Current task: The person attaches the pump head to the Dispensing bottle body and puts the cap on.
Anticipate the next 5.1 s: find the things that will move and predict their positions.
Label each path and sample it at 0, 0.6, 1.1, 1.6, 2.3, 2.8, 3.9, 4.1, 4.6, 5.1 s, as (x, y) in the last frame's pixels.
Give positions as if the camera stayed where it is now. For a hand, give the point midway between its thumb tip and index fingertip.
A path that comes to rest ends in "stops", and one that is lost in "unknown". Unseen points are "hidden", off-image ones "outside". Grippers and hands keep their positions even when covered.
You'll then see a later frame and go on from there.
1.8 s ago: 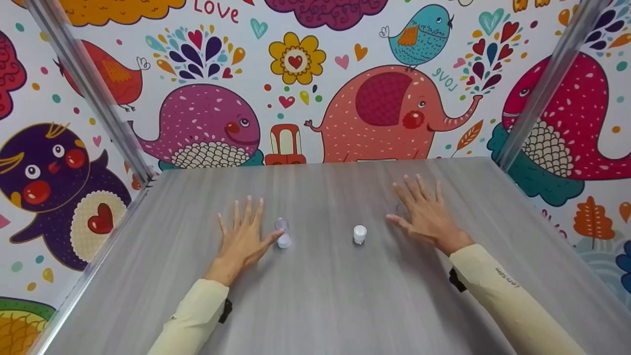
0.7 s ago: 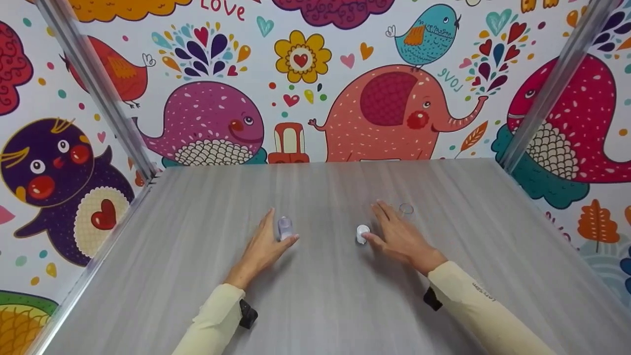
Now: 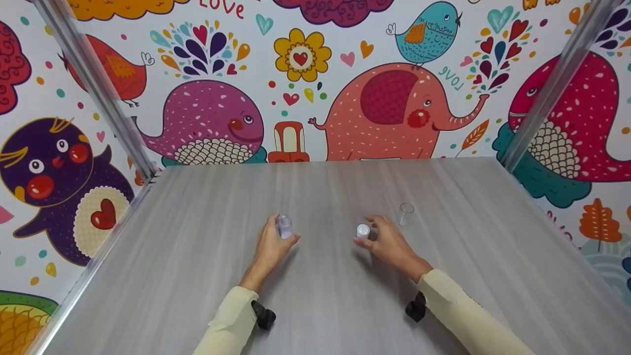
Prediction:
white pump head: (363, 232) (363, 232) (362, 233) (359, 232) (356, 225) (349, 217) (336, 214) (333, 214) (327, 213) (319, 216)
right hand: (359, 233) (358, 235) (359, 239) (355, 237) (354, 227) (346, 224) (331, 219) (329, 220) (323, 220) (315, 222)

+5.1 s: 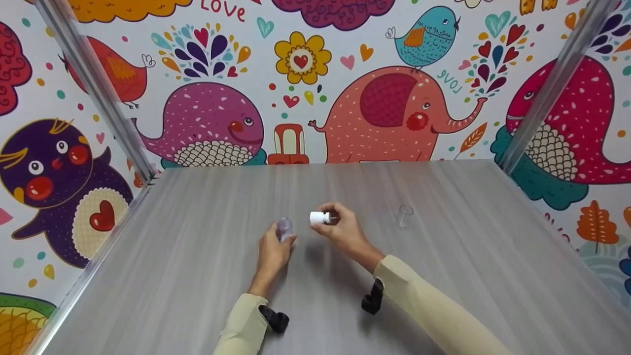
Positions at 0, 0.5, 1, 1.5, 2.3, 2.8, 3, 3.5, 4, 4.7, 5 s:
white pump head: (319, 218) (310, 218) (303, 217) (294, 212) (286, 211) stops
right hand: (315, 224) (305, 224) (298, 223) (291, 219) (282, 219) (281, 221) (280, 223) (280, 226) (283, 217) stops

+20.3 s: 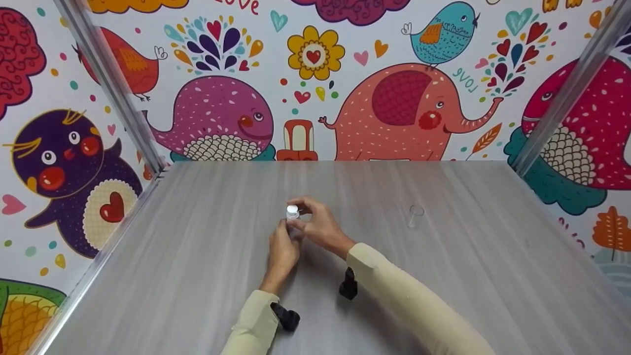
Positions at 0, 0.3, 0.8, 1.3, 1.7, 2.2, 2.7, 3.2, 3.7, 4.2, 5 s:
right hand: (287, 218) (287, 219) (290, 217) (289, 218) (288, 218) (288, 217) (288, 217) (290, 219) (301, 220) (318, 222) (340, 226)

